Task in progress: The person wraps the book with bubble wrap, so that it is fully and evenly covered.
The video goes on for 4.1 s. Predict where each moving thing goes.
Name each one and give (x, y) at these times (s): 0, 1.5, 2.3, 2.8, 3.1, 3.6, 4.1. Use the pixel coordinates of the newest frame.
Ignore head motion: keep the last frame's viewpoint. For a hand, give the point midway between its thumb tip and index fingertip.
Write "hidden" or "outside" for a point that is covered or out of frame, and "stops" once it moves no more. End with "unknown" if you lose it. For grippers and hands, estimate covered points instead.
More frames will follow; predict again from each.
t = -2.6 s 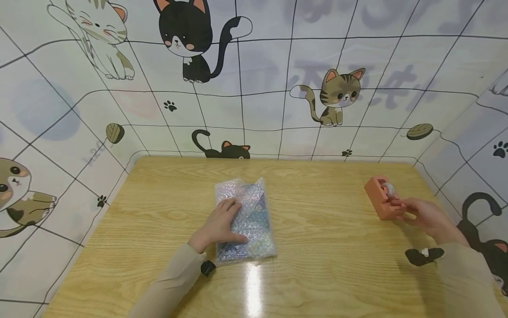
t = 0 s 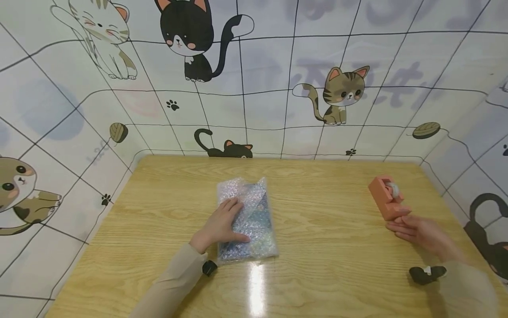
strip of clear tape: (399, 218) (352, 207) (287, 199) (262, 200) (253, 203) (251, 208) (250, 210)
right hand: (403, 220) (355, 205) (289, 202) (264, 205) (259, 208) (257, 214) (257, 217)

